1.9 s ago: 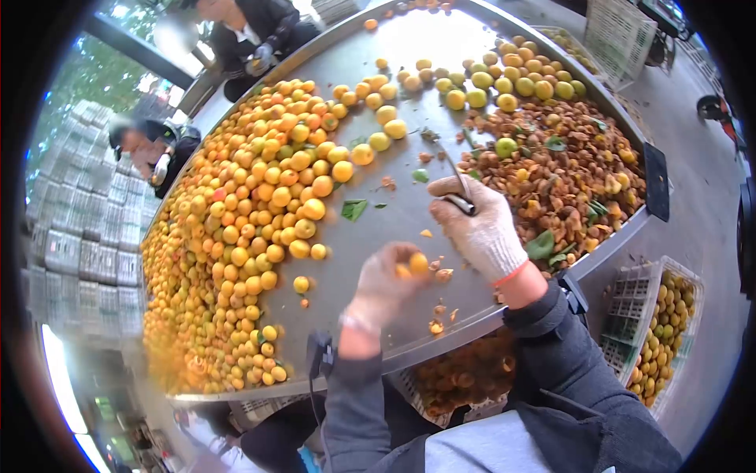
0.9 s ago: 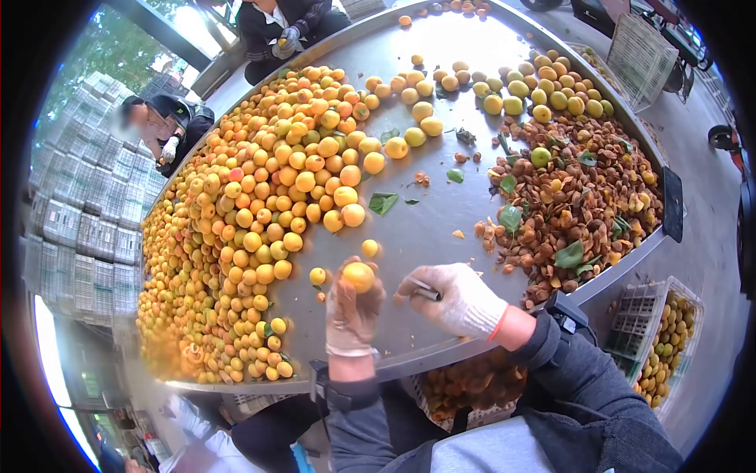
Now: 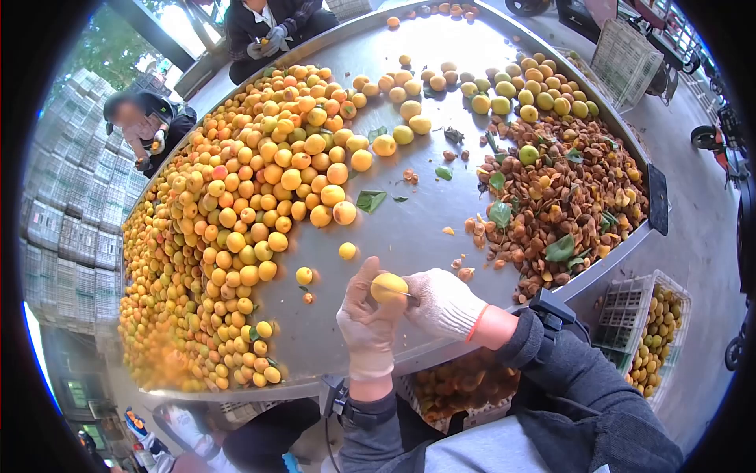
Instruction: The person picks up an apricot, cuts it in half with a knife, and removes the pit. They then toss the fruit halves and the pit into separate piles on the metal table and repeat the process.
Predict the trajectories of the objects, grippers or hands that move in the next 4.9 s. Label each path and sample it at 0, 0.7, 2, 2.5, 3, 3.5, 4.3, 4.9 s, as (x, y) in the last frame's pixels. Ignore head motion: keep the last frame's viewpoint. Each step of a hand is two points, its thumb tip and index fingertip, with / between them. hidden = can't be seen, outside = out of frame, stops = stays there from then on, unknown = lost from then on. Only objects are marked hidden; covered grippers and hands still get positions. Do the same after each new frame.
curved knife with red handle: (410, 297) hidden (409, 287) (446, 262) (457, 239) (518, 208) (495, 209) (486, 213)
yellow apricot: (389, 289) (385, 284) (390, 276) (381, 271) (412, 280) (414, 286) (428, 291) (398, 285)
left hand: (408, 294)/(385, 267) (416, 295)/(388, 268) (421, 289)/(388, 259) (400, 283)/(378, 249) (401, 286)/(402, 259) (387, 274)/(415, 263) (402, 273)/(426, 272) (368, 271)/(392, 259)
right hand: (407, 301)/(396, 295) (402, 294)/(396, 281) (405, 298)/(394, 286) (437, 279)/(428, 279) (440, 268)/(428, 264) (470, 216)/(460, 197) (461, 203)/(457, 187) (452, 221)/(441, 208)

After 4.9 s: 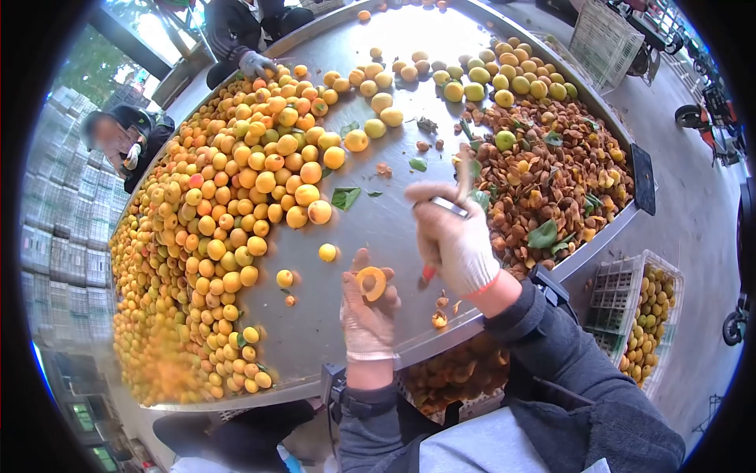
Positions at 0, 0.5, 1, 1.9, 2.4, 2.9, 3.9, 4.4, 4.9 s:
curved knife with red handle: (458, 203) (383, 285) (404, 247) (436, 208) (387, 288) (387, 292) (393, 291) (407, 271) (424, 246)
blushed yellow apricot: (319, 212) (319, 212) (319, 212) (333, 207) (349, 268) (347, 273) (369, 281) (370, 280) (334, 277)
left hand: (343, 270)/(367, 256) (349, 276)/(366, 259) (331, 284)/(347, 264) (345, 211)/(329, 201) (333, 277)/(346, 247) (334, 289)/(340, 252) (398, 293)/(363, 259) (404, 289)/(362, 258) (356, 280)/(326, 254)
right hand: (423, 214)/(410, 202) (375, 294)/(379, 280) (398, 250)/(404, 241) (414, 232)/(400, 233) (388, 300)/(374, 288) (384, 307)/(373, 297) (389, 300)/(370, 292) (386, 294)/(369, 281) (408, 283)/(395, 274)

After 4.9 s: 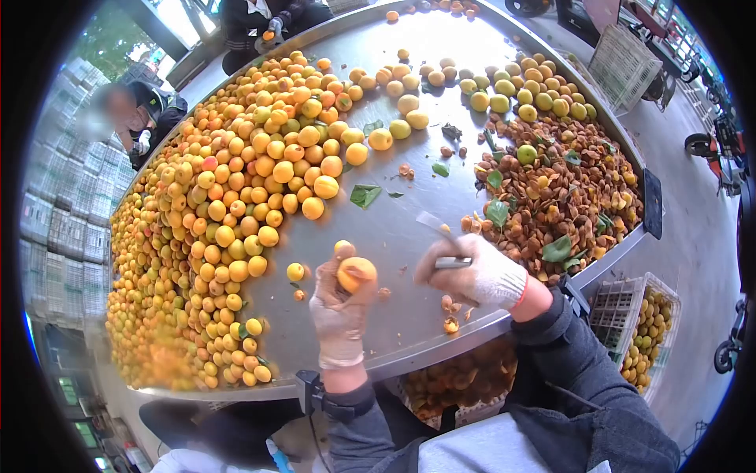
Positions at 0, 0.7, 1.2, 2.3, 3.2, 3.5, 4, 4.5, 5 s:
curved knife with red handle: (452, 251) (453, 283) (507, 238) (475, 214) (476, 206) (470, 213) (407, 274) (407, 290) (379, 290)
blushed yellow apricot: (357, 274) (377, 287) (429, 286) (409, 286) hidden hidden hidden hidden hidden
large yellow apricot: (326, 187) (326, 187) (326, 187) (326, 187) (326, 187) (333, 166) (357, 259) (384, 279) (386, 288)
left hand: (378, 280)/(348, 250) (346, 276)/(371, 254) (404, 272)/(429, 277) (392, 269)/(404, 270) (351, 261)/(341, 243) (341, 190)/(319, 169) (353, 266)/(355, 238) (403, 282)/(368, 255) (406, 300)/(381, 261)
right hand: (434, 286)/(421, 277) (448, 322)/(429, 313) (458, 237)/(448, 221) (446, 207)/(442, 194) (452, 219)/(450, 209) (453, 222)/(451, 208) (408, 290)/(395, 283) (396, 298)/(386, 291) (394, 327)/(389, 330)

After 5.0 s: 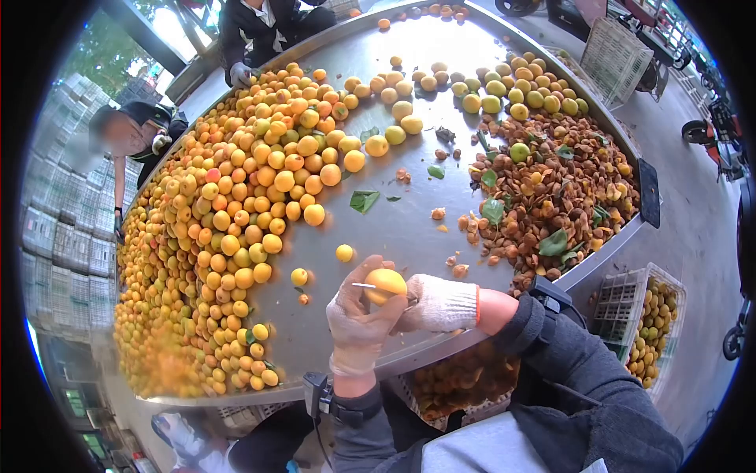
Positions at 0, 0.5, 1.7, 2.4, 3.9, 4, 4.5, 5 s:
curved knife with red handle: (378, 289) (430, 255) (444, 256) (491, 241) (461, 225) (461, 216) (441, 229) (404, 285)
large yellow apricot: (385, 286) (384, 268) (428, 293) (438, 288) (502, 354) hidden hidden hidden
orange-yellow apricot: (314, 214) (314, 214) (314, 214) (314, 214) (314, 214) (314, 214) (338, 218) (372, 267)
left hand: (404, 297)/(379, 260) (397, 280)/(367, 248) (380, 290)/(409, 266) (403, 276)/(426, 271) (463, 377)/(450, 331) (358, 290)/(344, 267) (351, 228)/(333, 207) (361, 274)/(365, 249)
right hand: (394, 324)/(390, 328) (408, 271)/(403, 245) (424, 283)/(411, 278) (443, 235)/(435, 221) (444, 233)/(437, 210) (443, 228)/(437, 205) (425, 248)/(419, 230) (403, 292)/(393, 283)

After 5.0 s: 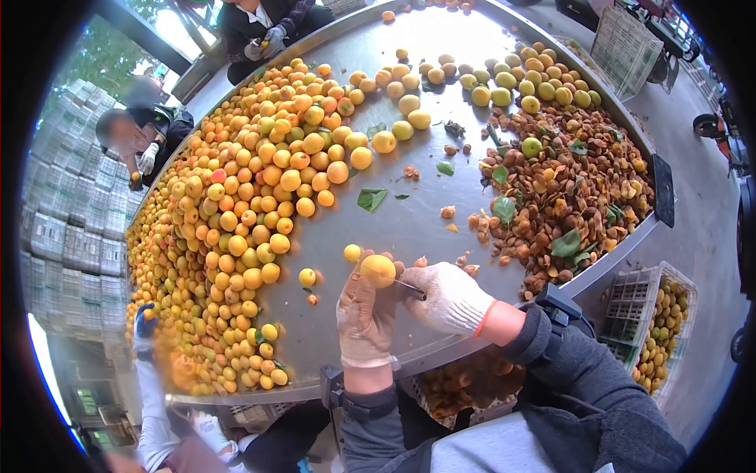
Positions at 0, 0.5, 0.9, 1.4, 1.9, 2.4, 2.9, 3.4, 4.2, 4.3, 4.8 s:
curved knife with red handle: (411, 289) (413, 282) (410, 286) (408, 289) (386, 282) (446, 246) (511, 222) (489, 279) (417, 273) (404, 274) (467, 225)
orange-yellow apricot: (378, 271) (389, 276) (388, 283) (388, 283) (399, 289) (409, 276) (411, 295) (405, 286) (397, 272) hidden hidden
left hand: (365, 280)/(371, 253) (385, 286)/(388, 263) (402, 294)/(373, 257) (402, 294)/(385, 258) (417, 306)/(396, 269) (407, 285)/(383, 257) (387, 275)/(416, 267) (434, 278)/(436, 272) (374, 259)/(381, 247) (371, 266)/(377, 252) (345, 254)/(333, 241)
right hand: (410, 296)/(400, 286) (403, 295)/(399, 291) (395, 298)/(387, 288) (393, 298)/(386, 287) (389, 328)/(379, 308) (418, 273)/(412, 263) (468, 228)/(461, 211) (436, 281)/(418, 273) (400, 282)/(395, 265) (405, 281)/(405, 267) (447, 233)/(445, 223)

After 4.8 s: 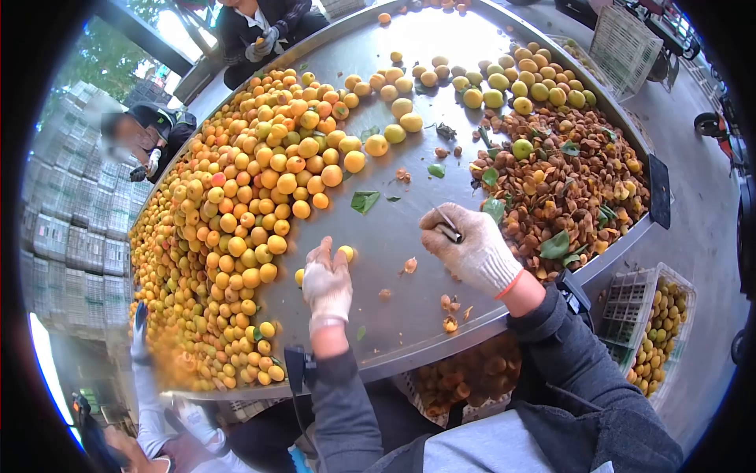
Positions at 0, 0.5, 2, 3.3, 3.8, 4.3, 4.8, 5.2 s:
curved knife with red handle: (450, 228) (401, 284) (415, 247) (474, 229) (486, 207) (419, 274) (458, 239) (470, 227)
small yellow apricot: (346, 253) (359, 270) (387, 283) (416, 280) (403, 282) (389, 277) (379, 312) hidden
left hand: (337, 255)/(326, 243) (351, 280)/(357, 255) (403, 288)/(389, 261) (418, 279)/(419, 263) (385, 275)/(404, 262) (386, 287)/(379, 268) (376, 310)/(374, 296) (428, 328)/(417, 318)
right hand: (430, 236)/(429, 226) (400, 296)/(391, 291) (388, 277)/(389, 266) (434, 229)/(421, 218) (458, 195)/(456, 182) (401, 284)/(406, 271) (435, 255)/(435, 250) (440, 240)/(441, 236)

